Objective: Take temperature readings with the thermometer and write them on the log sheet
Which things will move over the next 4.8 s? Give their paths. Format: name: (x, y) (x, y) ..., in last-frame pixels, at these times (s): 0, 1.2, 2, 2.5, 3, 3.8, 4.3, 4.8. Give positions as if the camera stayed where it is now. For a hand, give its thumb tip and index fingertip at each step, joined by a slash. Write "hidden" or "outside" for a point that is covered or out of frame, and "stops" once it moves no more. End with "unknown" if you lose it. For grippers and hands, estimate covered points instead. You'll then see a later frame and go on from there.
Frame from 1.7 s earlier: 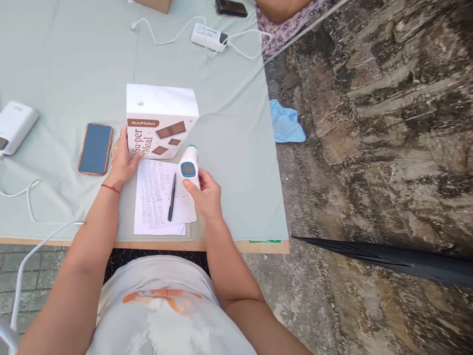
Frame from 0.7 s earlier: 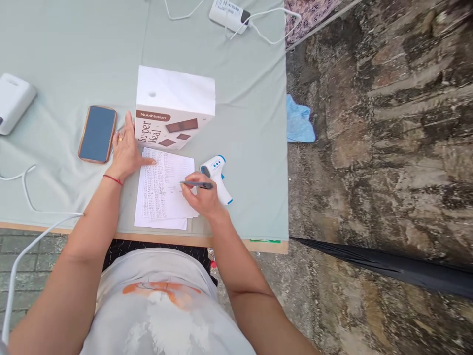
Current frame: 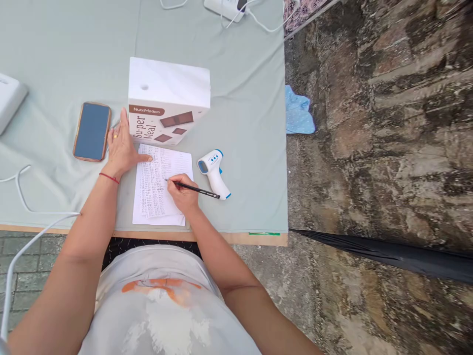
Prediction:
white and blue infrared thermometer: (214, 173) (214, 173) (214, 173) (214, 173) (214, 173) (203, 156) (171, 144) (169, 143)
black pen: (194, 188) (190, 188) (191, 188) (192, 188) (180, 193) (166, 191) stops
white Super Meal box: (168, 102) (168, 102) (168, 102) (168, 102) (168, 102) (155, 93) stops
left hand: (158, 162)/(128, 108) (160, 161)/(132, 112) (157, 162)/(131, 110) (157, 160)/(131, 112) (149, 142)/(131, 104) (137, 126)/(130, 111) (139, 127)/(131, 113) (149, 134)/(136, 112)
right hand: (169, 182)/(169, 185) (168, 182)/(167, 185) (170, 182)/(169, 186) (170, 182)/(169, 185) (183, 179)/(172, 170) (194, 165)/(195, 162) (162, 151)/(163, 156) (159, 150)/(160, 153)

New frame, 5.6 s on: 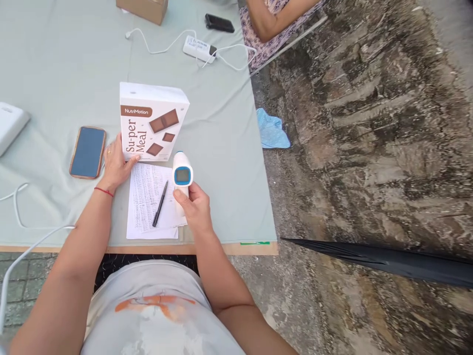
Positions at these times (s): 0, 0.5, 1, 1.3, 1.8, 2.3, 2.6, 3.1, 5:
white and blue infrared thermometer: (182, 177) (196, 183) (197, 187) stops
black pen: (160, 204) (160, 204) (161, 192) (187, 206) (182, 204) (181, 205) (183, 204) (183, 204) (175, 216)
white Super Meal box: (152, 122) (158, 129) (162, 126) (162, 126) (162, 126) (162, 126) (162, 126) (162, 126) (157, 120)
left hand: (140, 157)/(128, 133) (142, 161)/(128, 138) (150, 182)/(125, 135) stops
right hand: (174, 188)/(173, 180) (187, 191)/(191, 182) (168, 197)/(167, 198) (169, 198)/(169, 198) (163, 198)/(165, 201) (162, 199)/(165, 202) (163, 198)/(165, 201) (163, 199)/(167, 202) (162, 211)/(157, 202)

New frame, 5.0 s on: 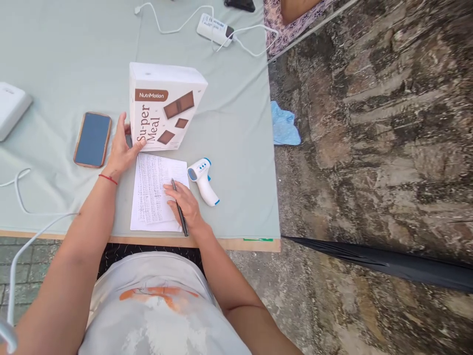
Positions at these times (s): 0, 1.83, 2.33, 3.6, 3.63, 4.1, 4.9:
white and blue infrared thermometer: (202, 180) (202, 180) (200, 175) (171, 148) (171, 148) (169, 149) (196, 173)
black pen: (180, 208) (168, 193) (159, 192) stops
right hand: (165, 203)/(161, 194) (167, 190)/(162, 181) (189, 182)/(197, 172) (160, 153)/(163, 158) (160, 153)/(163, 157) (158, 154)/(160, 158) (185, 183)/(183, 174)

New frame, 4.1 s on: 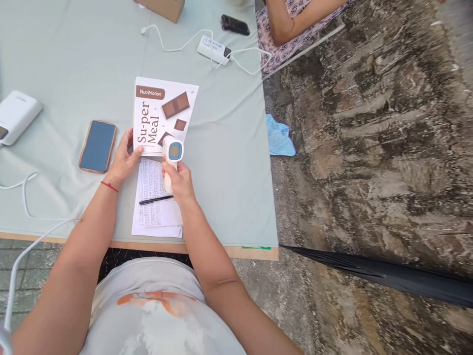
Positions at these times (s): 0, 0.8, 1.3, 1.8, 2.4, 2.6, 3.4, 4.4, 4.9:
white and blue infrared thermometer: (171, 157) (198, 180) (198, 181) (199, 185) stops
black pen: (159, 198) (159, 198) (159, 198) (172, 187) (194, 203) (190, 204) stops
white Super Meal box: (163, 117) (163, 118) (169, 125) stops
left hand: (144, 150)/(138, 127) (143, 153)/(138, 124) (149, 158)/(139, 131) (154, 179)/(131, 131) stops
right hand: (160, 161)/(162, 164) (186, 189)/(184, 181) (193, 189)/(196, 179) (178, 194)/(177, 195) (169, 196)/(171, 199) stops

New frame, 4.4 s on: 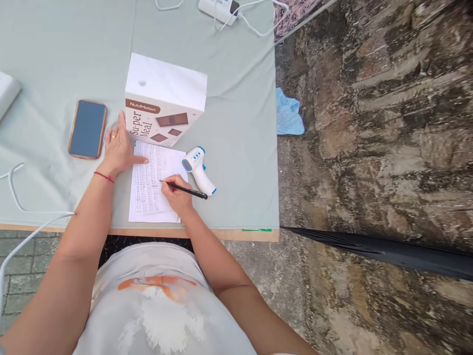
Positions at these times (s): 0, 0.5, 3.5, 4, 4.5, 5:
white and blue infrared thermometer: (198, 169) (198, 169) (171, 146) (167, 146) (165, 147) (178, 153)
black pen: (184, 189) (186, 190) (167, 194) stops
right hand: (165, 183)/(165, 186) (166, 184)/(166, 187) (170, 153)/(167, 168) (164, 151)/(160, 161) (161, 152)/(158, 159) (170, 163)/(170, 166)

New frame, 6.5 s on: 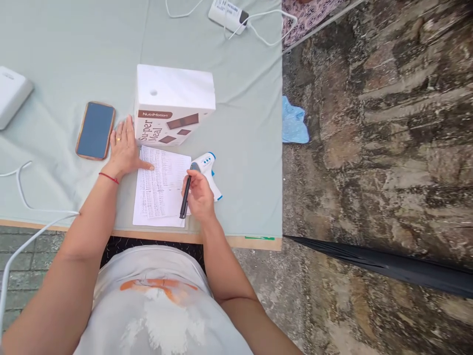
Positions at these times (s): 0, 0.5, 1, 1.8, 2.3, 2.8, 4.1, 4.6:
black pen: (186, 195) (197, 194) (192, 196) (192, 196) (194, 196) (193, 196) (204, 198) (179, 196)
right hand: (180, 188)/(183, 176) (171, 187)/(170, 186) (169, 187)/(168, 190) (170, 188)/(169, 190) (171, 188)/(170, 191) (171, 187)/(170, 190) (181, 186)/(178, 186) (190, 184)/(179, 176)

